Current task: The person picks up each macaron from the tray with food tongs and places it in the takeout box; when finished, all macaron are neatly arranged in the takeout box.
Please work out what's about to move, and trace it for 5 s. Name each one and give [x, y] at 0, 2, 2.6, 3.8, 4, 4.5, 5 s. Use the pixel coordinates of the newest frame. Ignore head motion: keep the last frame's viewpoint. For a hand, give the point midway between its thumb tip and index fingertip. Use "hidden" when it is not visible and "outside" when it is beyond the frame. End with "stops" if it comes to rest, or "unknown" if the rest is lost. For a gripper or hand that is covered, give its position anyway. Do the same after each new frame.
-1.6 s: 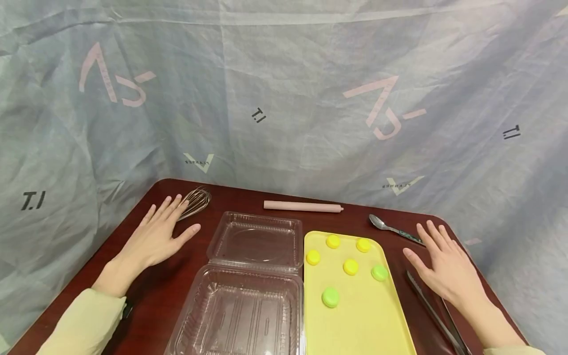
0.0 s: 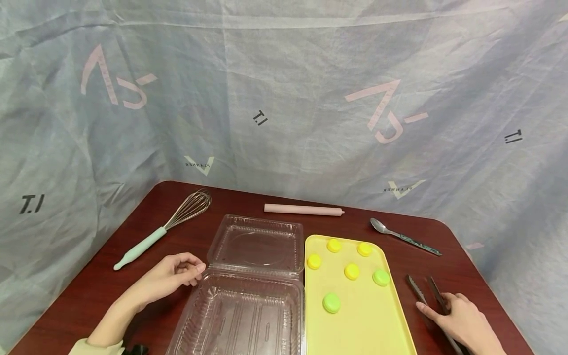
metal food tongs: [431, 301] [429, 283] [422, 260] [388, 255] stops
right hand: [435, 303] [433, 290] [424, 262] [391, 260] [390, 261] stops

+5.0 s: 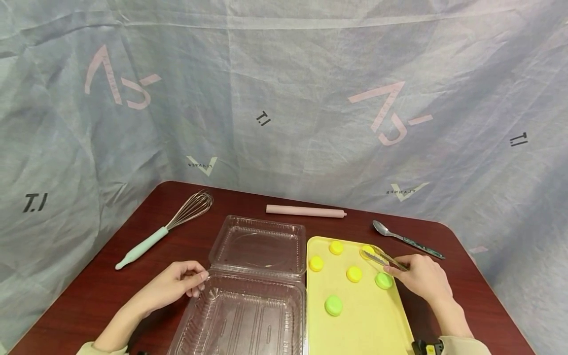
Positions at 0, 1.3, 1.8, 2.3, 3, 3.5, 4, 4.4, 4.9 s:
metal food tongs: [388, 260] [345, 248] [306, 254] [276, 266] [249, 288] [243, 298] stops
yellow macaron: [367, 251] [323, 240] [284, 250] [253, 265] [227, 290] [223, 300] stops
right hand: [390, 266] [350, 253] [314, 259] [285, 269] [258, 289] [253, 300] stops

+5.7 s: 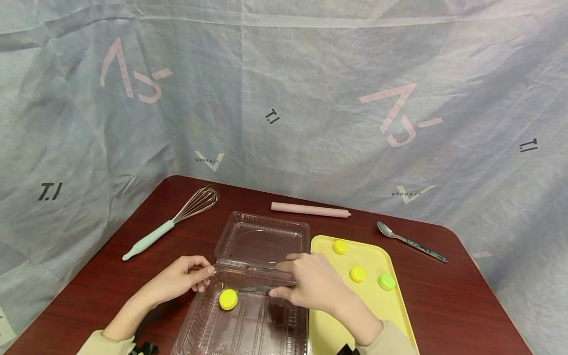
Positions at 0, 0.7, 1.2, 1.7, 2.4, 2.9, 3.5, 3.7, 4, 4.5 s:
metal food tongs: [267, 280] [328, 258] [365, 260] [393, 272] [406, 285] [407, 289] [409, 289] [409, 289] [409, 289] [406, 283]
right hand: [276, 282] [335, 263] [373, 267] [398, 278] [413, 293] [413, 299] [412, 300] [412, 299] [412, 297] [409, 291]

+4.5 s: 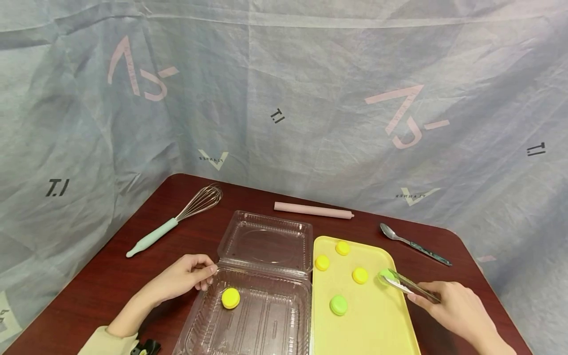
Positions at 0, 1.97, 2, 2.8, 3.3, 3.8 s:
metal food tongs: [409, 286] [331, 256] [330, 256] [303, 262] [284, 274] [265, 291]
green macaron: [387, 276] [310, 251] [308, 251] [281, 260] [261, 273] [243, 292]
right hand: [412, 293] [339, 261] [338, 261] [311, 269] [293, 277] [275, 293]

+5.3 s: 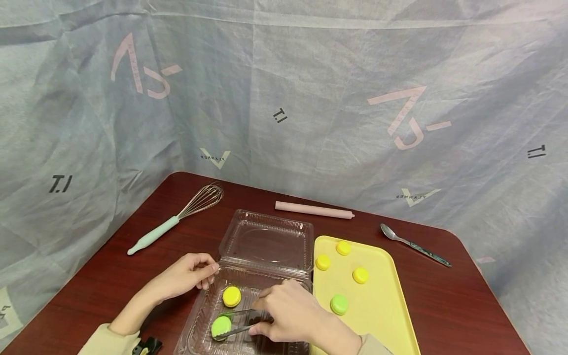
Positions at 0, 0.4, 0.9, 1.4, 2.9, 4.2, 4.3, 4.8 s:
metal food tongs: [243, 321] [243, 322] [244, 320] [254, 308] [337, 262] [382, 273] stops
right hand: [257, 325] [257, 326] [256, 323] [264, 310] [343, 269] [387, 279] stops

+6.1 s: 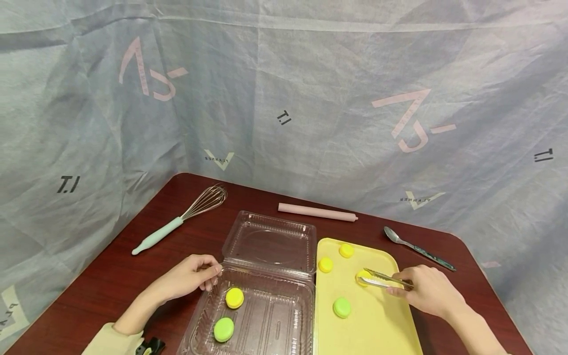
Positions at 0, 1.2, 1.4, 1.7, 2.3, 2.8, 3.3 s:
metal food tongs: [387, 281] [367, 269] [360, 267] [350, 267] [324, 275] [305, 282] [294, 290]
yellow macaron: [364, 277] [344, 264] [337, 263] [327, 264] [301, 274] [282, 283] [272, 292]
right hand: [392, 287] [373, 273] [367, 273] [356, 273] [333, 281] [314, 287] [306, 299]

